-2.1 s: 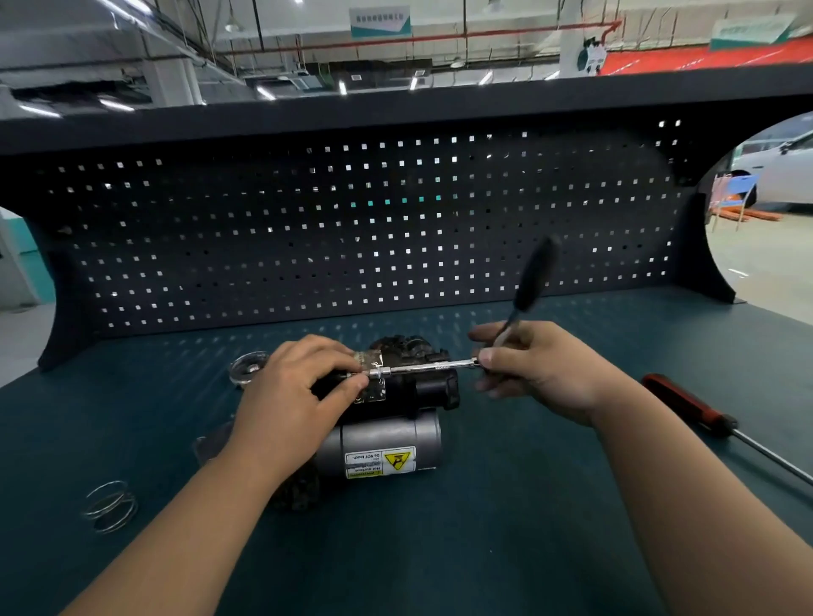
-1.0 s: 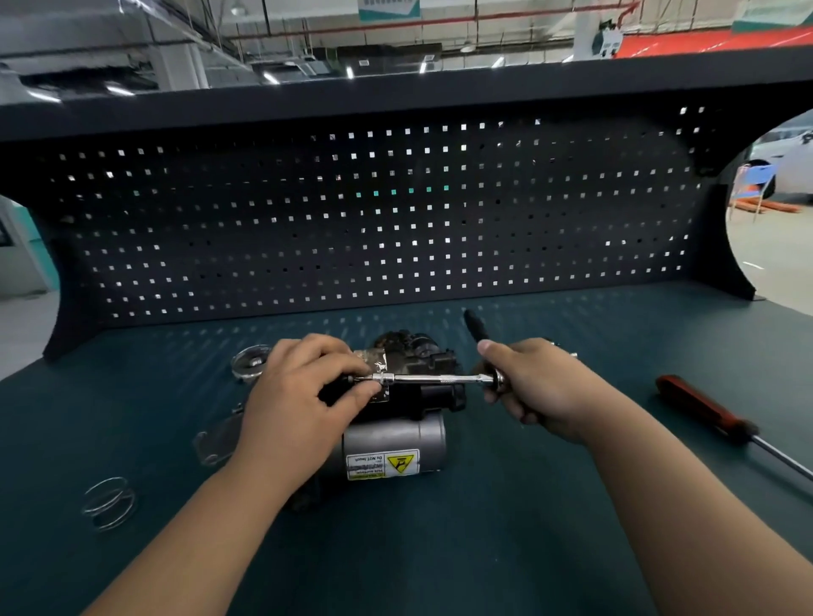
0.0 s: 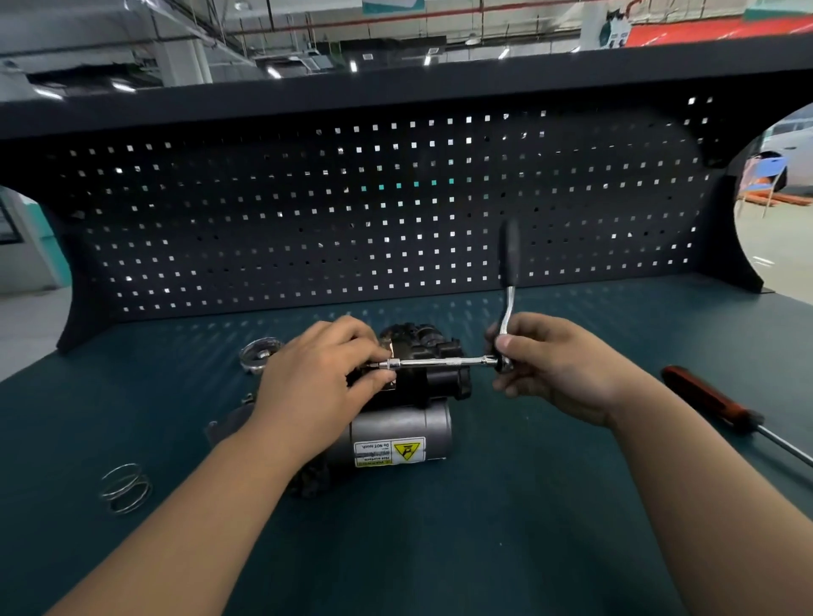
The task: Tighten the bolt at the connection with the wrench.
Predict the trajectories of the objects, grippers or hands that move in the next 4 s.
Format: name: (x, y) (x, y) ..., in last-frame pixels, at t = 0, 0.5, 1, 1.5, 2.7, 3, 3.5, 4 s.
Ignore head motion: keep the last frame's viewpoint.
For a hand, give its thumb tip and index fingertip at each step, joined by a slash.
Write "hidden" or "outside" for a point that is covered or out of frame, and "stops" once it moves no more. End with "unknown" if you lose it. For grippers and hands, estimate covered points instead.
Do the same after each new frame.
black-handled ratchet wrench with extension: (503, 333) (493, 347) (507, 332) (500, 328) (507, 332) (499, 346) (508, 344) (499, 340)
left hand: (388, 380)/(384, 365) (392, 367)/(385, 360) (381, 348)/(379, 307) (311, 300)/(345, 312) (392, 370)/(391, 363) (398, 377)/(390, 362) (397, 369)/(392, 360) (395, 374)/(385, 366)
right hand: (490, 342)/(486, 345) (485, 319)/(492, 359) (488, 345)/(487, 344) (482, 338)/(478, 351) (486, 348)/(473, 339) (482, 326)/(482, 356) (501, 362)/(482, 345) (486, 343)/(481, 360)

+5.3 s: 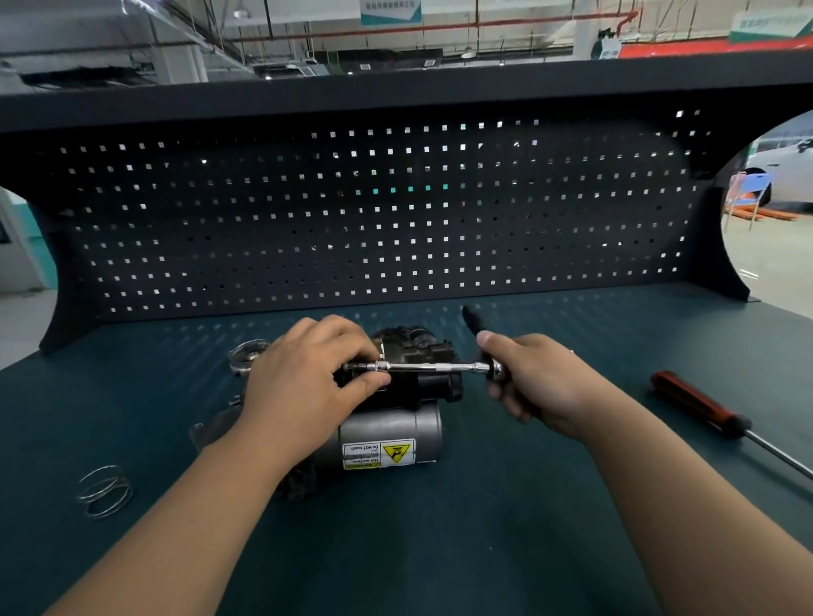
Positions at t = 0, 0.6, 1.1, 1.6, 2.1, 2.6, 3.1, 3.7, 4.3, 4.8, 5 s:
black-handled ratchet wrench with extension: (489, 363) (493, 348) (501, 344) (492, 336) (487, 362) (499, 332) (501, 344) (490, 357) (498, 346) (488, 357) (502, 345)
right hand: (475, 336)/(482, 375) (482, 319)/(480, 358) (476, 360)/(470, 343) (477, 339)/(466, 348) (475, 336)/(483, 384) (485, 341)/(471, 339) (479, 359)/(468, 340) (479, 325)/(473, 365) (478, 361)/(471, 348) (478, 320)/(472, 361) (479, 344)/(481, 350)

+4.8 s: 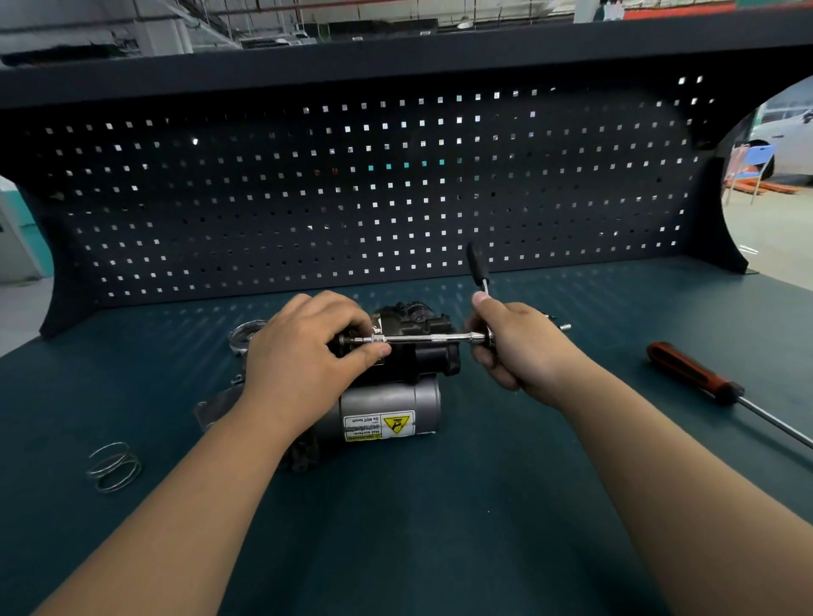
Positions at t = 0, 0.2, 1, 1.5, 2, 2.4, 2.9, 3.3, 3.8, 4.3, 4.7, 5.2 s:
black-handled ratchet wrench with extension: (485, 330) (499, 317) (479, 342) (498, 329) (483, 344) (481, 327) (482, 352) (481, 345) stops
black compressor assembly with silver cylinder: (361, 378) (361, 381) (363, 379) (363, 380) (357, 381) (345, 379) stops
left hand: (386, 346)/(369, 339) (387, 346)/(371, 338) (389, 344)/(370, 341) (387, 332)/(369, 337) (371, 357)/(337, 305) (349, 348)/(355, 322) (347, 341)/(353, 329) (351, 349)/(346, 331) (349, 345)/(347, 335) (357, 348)/(350, 333) (355, 347)/(353, 328) (357, 342)/(360, 327)
right hand: (475, 294)/(470, 334) (476, 316)/(478, 323) (467, 308)/(473, 355) (467, 326)/(470, 298) (457, 314)/(472, 356) (464, 306)/(457, 343) (459, 352)/(452, 335) (455, 316)/(437, 348) (458, 348)/(458, 322) (455, 314)/(440, 343) (460, 345)/(448, 302) (455, 313)/(441, 344)

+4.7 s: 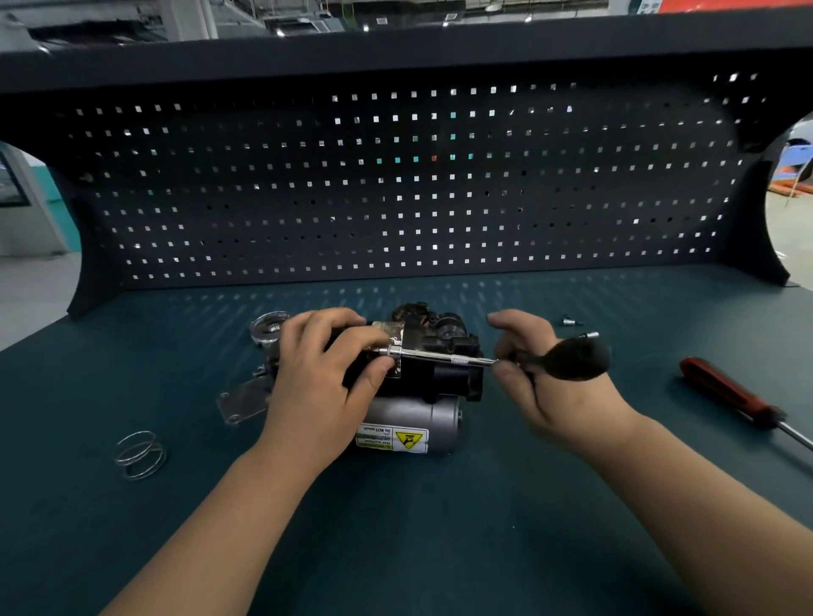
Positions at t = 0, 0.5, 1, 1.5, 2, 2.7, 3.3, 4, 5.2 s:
black-handled ratchet wrench with extension: (518, 359) (515, 357) (525, 334) (513, 351) (517, 338) (527, 327) (514, 339) (517, 340) (516, 352)
left hand: (385, 354)/(383, 332) (388, 349)/(389, 332) (392, 352)/(386, 338) (391, 348)/(385, 325) (391, 354)/(388, 334) (391, 359)/(369, 296) (395, 351)/(381, 337) (394, 346)/(387, 334) (400, 351)/(393, 336)
right hand: (497, 360)/(486, 314) (488, 321)/(470, 352) (500, 321)/(484, 309) (489, 315)/(472, 348) (501, 311)/(476, 315) (502, 322)/(489, 302) (492, 315)/(475, 333) (494, 310)/(471, 324) (489, 317)/(468, 340)

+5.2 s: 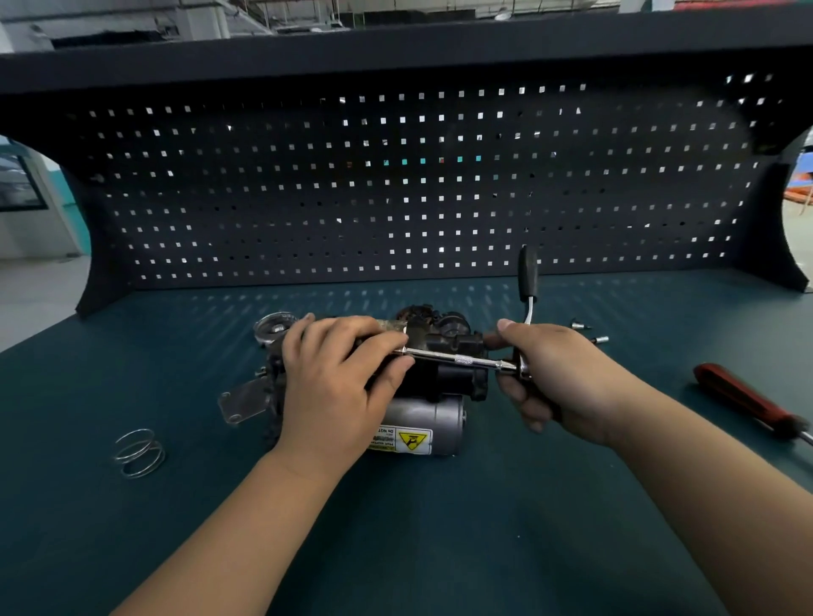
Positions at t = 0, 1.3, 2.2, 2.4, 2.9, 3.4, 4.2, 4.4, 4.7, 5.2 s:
black-handled ratchet wrench with extension: (522, 353) (526, 327) (522, 346) (522, 344) (537, 336) (535, 336) (524, 339) (525, 375) (540, 335) (535, 357)
left hand: (402, 351)/(396, 335) (406, 345)/(397, 333) (403, 342)/(399, 323) (403, 344)/(398, 316) (402, 345)/(388, 335) (403, 343)/(391, 336) (403, 345)/(389, 335) (404, 347)/(389, 337) (403, 346)/(388, 332) (402, 343)/(387, 330)
right hand: (495, 317)/(472, 341) (506, 308)/(489, 324) (497, 315)/(475, 341) (500, 312)/(475, 337) (513, 324)/(488, 320) (505, 320)/(492, 315) (502, 309)/(475, 331) (502, 373)/(489, 330) (513, 319)/(493, 311) (498, 336)/(485, 314)

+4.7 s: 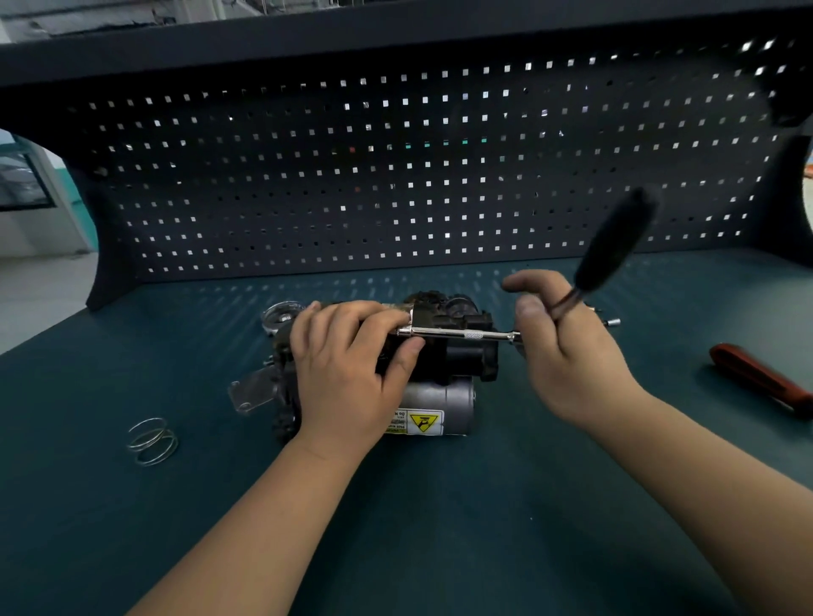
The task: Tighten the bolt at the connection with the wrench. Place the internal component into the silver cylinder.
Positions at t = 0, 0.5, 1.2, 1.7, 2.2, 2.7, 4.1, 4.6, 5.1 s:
black-handled ratchet wrench with extension: (551, 315) (575, 337) (570, 306) (551, 313) (596, 293) (569, 405) (593, 365) stops
black compressor assembly with silver cylinder: (389, 370) (389, 369) (387, 369) (387, 370) (378, 376) (370, 375) (381, 385) (358, 366) (292, 339)
left hand: (411, 329)/(394, 316) (410, 327)/(394, 314) (406, 326)/(393, 313) (405, 328)/(391, 314) (356, 363)/(313, 301) (345, 341)/(328, 306) (439, 399)/(422, 328) (380, 363)/(377, 288) (265, 359)/(245, 274)
right hand: (524, 298)/(502, 291) (508, 316)/(494, 294) (510, 294)/(484, 322) (491, 305)/(485, 335) (561, 291)/(544, 308) (550, 350)/(590, 368) (483, 272)/(453, 313) (445, 350)/(427, 337) (342, 393)/(399, 251)

